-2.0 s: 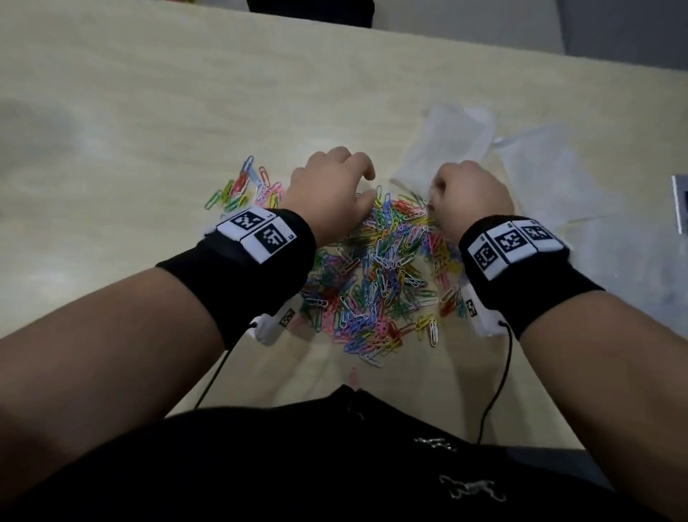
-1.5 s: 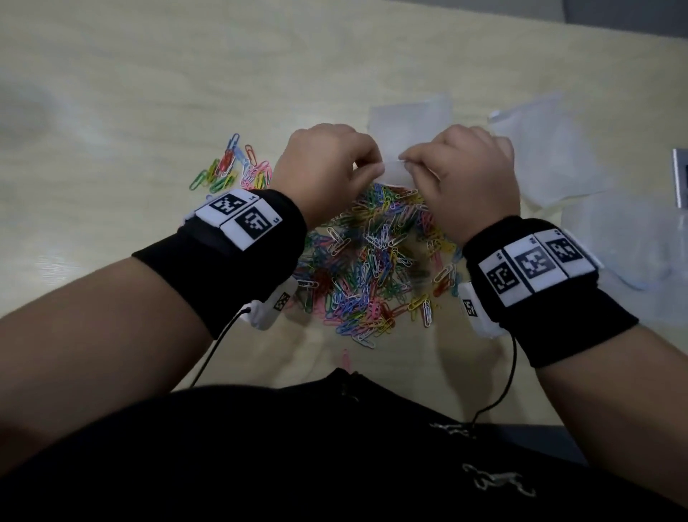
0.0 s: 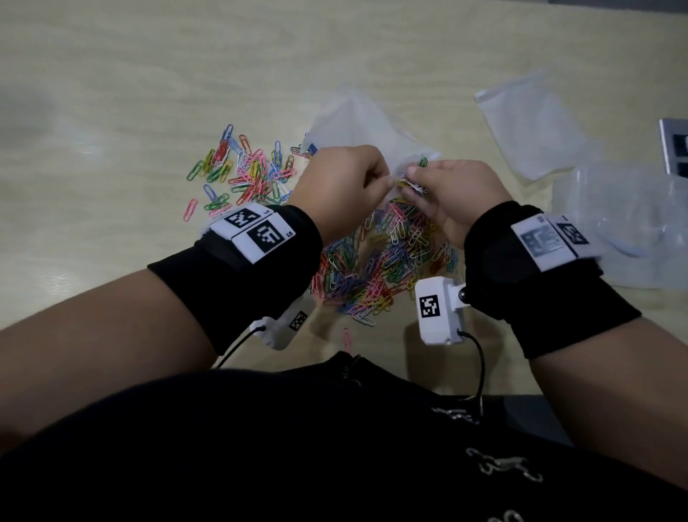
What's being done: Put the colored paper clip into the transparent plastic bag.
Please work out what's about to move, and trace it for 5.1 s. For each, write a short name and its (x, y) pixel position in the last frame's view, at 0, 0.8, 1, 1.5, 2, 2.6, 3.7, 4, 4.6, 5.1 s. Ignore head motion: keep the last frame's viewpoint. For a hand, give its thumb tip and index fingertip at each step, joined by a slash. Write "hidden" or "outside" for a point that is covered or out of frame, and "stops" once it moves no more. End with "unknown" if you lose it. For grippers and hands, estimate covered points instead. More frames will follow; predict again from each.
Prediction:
transparent plastic bag: (363, 133) (359, 139) (360, 137) (364, 139) (370, 144) (365, 151) (361, 180) (369, 189) (385, 164) (373, 182)
left hand: (389, 171)/(381, 179) (369, 165)/(362, 174) (369, 166)/(363, 174) (379, 176)/(374, 183) (389, 179)/(382, 188) (394, 183)/(387, 188) (368, 218)/(354, 223) (363, 206)/(352, 209) (363, 176)/(359, 182) (359, 157)/(366, 155)
right hand: (407, 170)/(403, 169) (401, 224)/(413, 198) (424, 216)/(416, 205) (410, 171)/(415, 160) (403, 179)/(404, 184) (412, 195)/(405, 174) (366, 191)/(351, 179) (380, 176)/(371, 175) (387, 177)/(392, 174) (386, 209)/(397, 213)

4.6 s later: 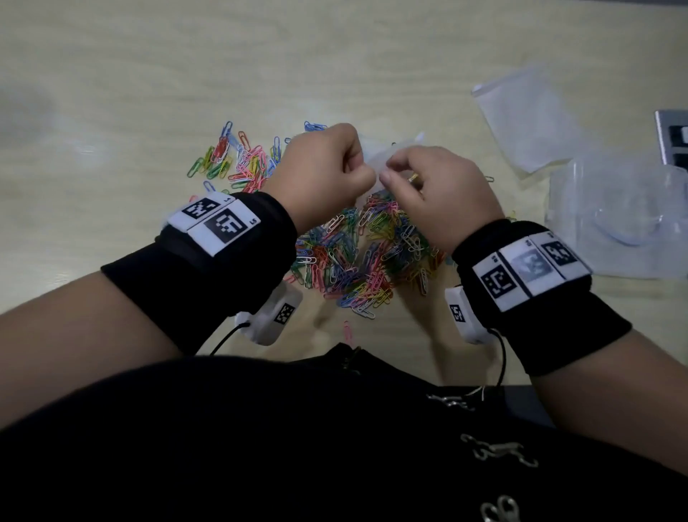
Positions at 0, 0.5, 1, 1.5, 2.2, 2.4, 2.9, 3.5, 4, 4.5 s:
transparent plastic bag: (383, 156) (371, 175) (380, 165) (381, 152) (387, 155) (394, 158) (389, 159) (377, 153) (382, 156) (387, 157)
left hand: (361, 169)/(357, 174) (357, 150)/(364, 148) (364, 147)/(358, 153) (368, 148)/(358, 158) (381, 163)/(374, 173) (387, 170)/(381, 179) (382, 169)/(379, 179) (365, 155)/(361, 167) (376, 165)/(373, 175) (385, 172)/(383, 181)
right hand: (385, 169)/(390, 167) (385, 201)/(395, 205) (399, 200)/(403, 170) (375, 249)/(421, 203) (424, 167)/(432, 162) (401, 173)/(407, 167) (412, 163)/(408, 135) (391, 215)/(394, 188) (428, 181)/(426, 174) (400, 166)/(397, 159)

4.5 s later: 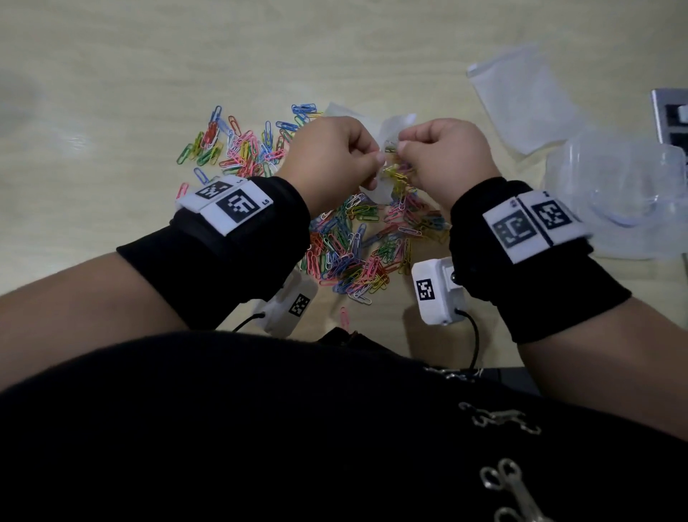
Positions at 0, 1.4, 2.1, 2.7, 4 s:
left hand: (379, 155)/(377, 163) (370, 141)/(370, 153) (375, 146)/(375, 158) (367, 142)/(362, 160) (376, 144)/(375, 161)
right hand: (394, 147)/(391, 140) (405, 167)/(417, 161) (409, 143)/(393, 171) (416, 139)/(432, 122) (414, 122)/(402, 118)

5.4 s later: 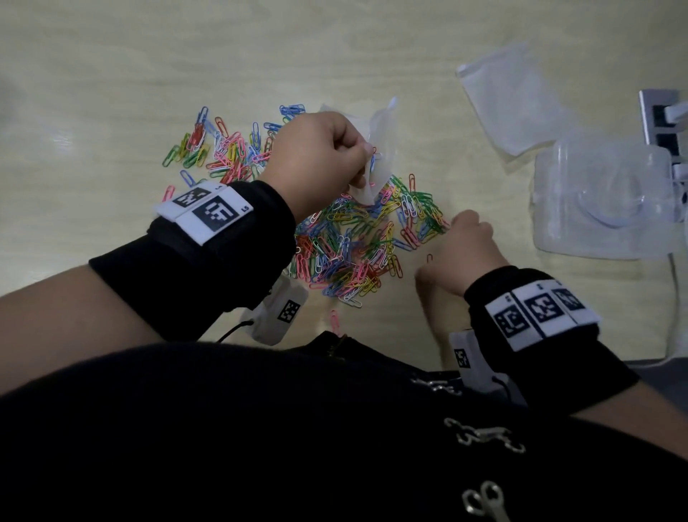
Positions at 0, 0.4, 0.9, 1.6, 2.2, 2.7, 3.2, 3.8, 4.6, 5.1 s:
transparent plastic bag: (374, 142) (374, 143) (378, 143) (380, 148) (374, 143) (376, 147) (379, 146) (355, 117) (364, 129) (372, 140)
pile of colored paper clips: (346, 235) (337, 234) (341, 237) (341, 237) (332, 238) (333, 237) (333, 237) (329, 220) (337, 229) (337, 229)
left hand: (366, 144)/(363, 161) (365, 145)/(359, 164) (367, 143)/(364, 159) (371, 145)/(371, 160) (354, 136)/(349, 151) (362, 140)/(361, 155) (375, 152)/(372, 168) (341, 99)/(343, 112) (349, 123)/(348, 133) (364, 140)/(360, 151)
right hand: (423, 270)/(456, 230) (365, 224)/(413, 167) (406, 201)/(407, 195) (399, 149)/(389, 127) (359, 277)/(359, 205) (406, 207)/(405, 202) (395, 146)/(399, 139) (364, 198)/(391, 167) (388, 201)/(390, 196) (379, 143)/(383, 140)

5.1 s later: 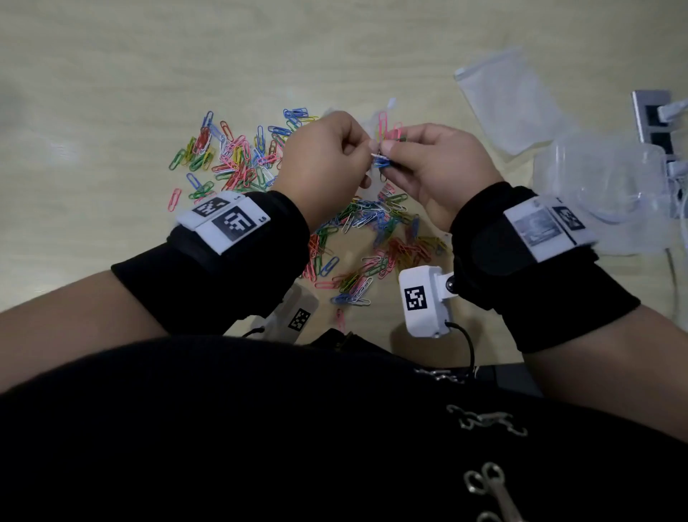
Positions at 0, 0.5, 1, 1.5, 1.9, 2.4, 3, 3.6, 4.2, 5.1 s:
transparent plastic bag: (376, 140) (369, 142) (364, 135) (363, 143) (366, 145) (361, 144) (347, 121) (357, 133) (366, 148) (356, 135)
pile of colored paper clips: (349, 231) (349, 231) (341, 220) (327, 229) (327, 229) (327, 229) (311, 224) (316, 228) stops
left hand: (369, 140)/(365, 151) (352, 132)/(351, 146) (341, 121)/(342, 134) (349, 137)/(344, 149) (353, 146)/(351, 158) (353, 142)/(350, 156) (326, 101)/(326, 115) (341, 118)/(337, 131) (354, 141)/(353, 153) (337, 116)/(336, 133)
right hand: (383, 143)/(387, 140) (405, 173)/(417, 155) (393, 225)/(403, 200) (376, 216)/(379, 206) (402, 166)/(410, 159) (383, 150)/(377, 138) (310, 256)/(316, 185) (387, 196)/(386, 185) (375, 146)/(370, 125) (378, 220)/(368, 202)

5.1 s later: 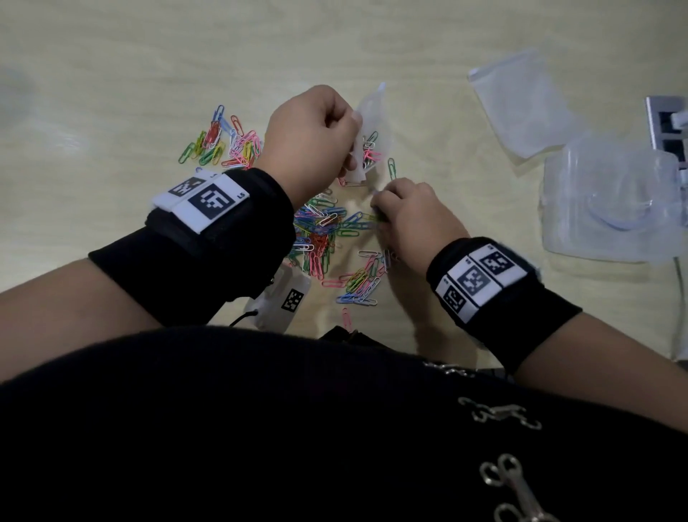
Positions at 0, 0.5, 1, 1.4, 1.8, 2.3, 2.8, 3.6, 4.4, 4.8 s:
transparent plastic bag: (370, 135) (377, 148) (362, 141) (300, 115) (247, 109) (183, 141) (123, 148) (95, 154) (106, 158) (122, 158)
pile of colored paper clips: (325, 226) (325, 226) (325, 226) (325, 226) (280, 204) (262, 212) (253, 215) (260, 219) (254, 225) (287, 215)
left hand: (351, 115)/(349, 132) (366, 143)/(363, 156) (345, 126)/(347, 142) (261, 72)/(271, 82) (206, 67)/(212, 75) (125, 88)/(130, 112) (49, 87)/(69, 117) (13, 97)/(27, 133) (44, 116)/(53, 146) (64, 115)/(73, 147)
right hand: (387, 221)/(378, 202) (412, 177)/(414, 165) (396, 120)/(388, 114) (358, 129)/(354, 112) (321, 165)/(308, 136) (274, 197)/(277, 158) (219, 178)/(209, 126) (199, 200)/(197, 147) (207, 176)/(209, 129) (212, 234)/(184, 193)

